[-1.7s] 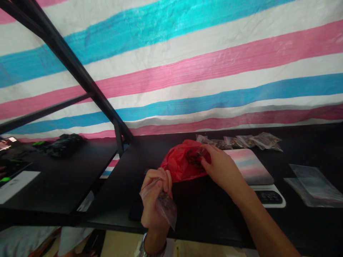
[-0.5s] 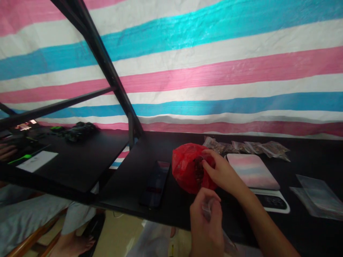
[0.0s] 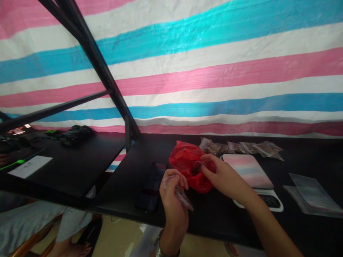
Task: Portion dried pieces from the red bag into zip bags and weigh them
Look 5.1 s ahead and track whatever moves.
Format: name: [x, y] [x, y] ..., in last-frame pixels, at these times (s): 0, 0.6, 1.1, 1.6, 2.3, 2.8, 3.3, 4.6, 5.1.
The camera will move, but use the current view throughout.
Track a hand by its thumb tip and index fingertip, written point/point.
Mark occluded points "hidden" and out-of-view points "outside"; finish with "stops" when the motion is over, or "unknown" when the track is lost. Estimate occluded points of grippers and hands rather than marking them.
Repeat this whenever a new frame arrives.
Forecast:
small clear zip bag: [181, 196] [184, 216] [194, 221] [183, 204] [212, 185] [196, 183] [195, 178] [198, 210] [172, 184]
small clear plastic cup: [200, 166] [201, 175] [204, 177] [204, 173] [204, 166] [204, 161] [200, 162] [193, 174] [194, 180]
red plastic bag: [192, 166] [191, 176] [192, 173] [196, 170] [194, 165] [194, 165] [194, 165] [194, 165] [194, 176]
left hand: [180, 173]/[180, 181] [187, 194]/[189, 201] [191, 195]/[194, 206] [179, 180]/[181, 191] [222, 188]/[205, 166] [200, 182]/[187, 170] [202, 175]/[187, 164] [197, 200]/[185, 191] [173, 173]/[164, 172]
right hand: [203, 166]/[199, 161] [209, 180]/[197, 177] [207, 182]/[195, 176] [200, 177]/[194, 177] [201, 175]/[199, 172] [206, 161]/[202, 156] [205, 170]/[198, 157] [197, 177]/[190, 167] [197, 183]/[190, 169]

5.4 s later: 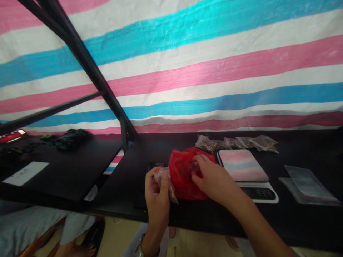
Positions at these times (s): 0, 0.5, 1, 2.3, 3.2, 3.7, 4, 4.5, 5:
small clear zip bag: [165, 183] [153, 183] [173, 188] [172, 183] [168, 179] [185, 176] [183, 178] [180, 177] [194, 196]
small clear plastic cup: [195, 168] [193, 168] [192, 169] [192, 164] [194, 162] [191, 158] [186, 163] [189, 151] [189, 160]
red plastic bag: [190, 173] [188, 172] [187, 172] [187, 172] [187, 172] [187, 172] [187, 172] [187, 172] [182, 169]
left hand: [166, 171]/[159, 170] [157, 177]/[146, 171] [174, 180]/[167, 175] [173, 170]/[170, 167] [169, 167]/[166, 162] [189, 174]/[180, 163] [188, 174]/[179, 162] [183, 174]/[173, 165] [194, 185]/[188, 179]
right hand: [194, 173]/[190, 165] [181, 192]/[172, 183] [194, 174]/[189, 164] [193, 168]/[190, 161] [194, 164]/[190, 162] [197, 161]/[190, 152] [194, 168]/[182, 159] [196, 159]/[188, 147] [194, 163]/[187, 156]

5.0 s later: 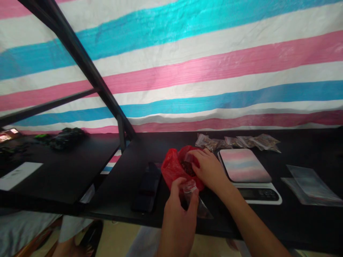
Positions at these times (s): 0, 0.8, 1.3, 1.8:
small clear zip bag: [195, 198] [189, 190] [186, 180] [189, 181]
small clear plastic cup: [189, 160] [193, 170] [197, 162] [190, 165]
red plastic bag: [182, 168] [187, 171] [192, 163] [192, 163]
left hand: [195, 186]/[188, 180] [189, 181]/[183, 175] [190, 177]/[180, 167] [192, 173]/[182, 162]
right hand: [195, 163]/[187, 155] [195, 176]/[188, 172] [197, 161]/[194, 159] [200, 168]/[184, 155]

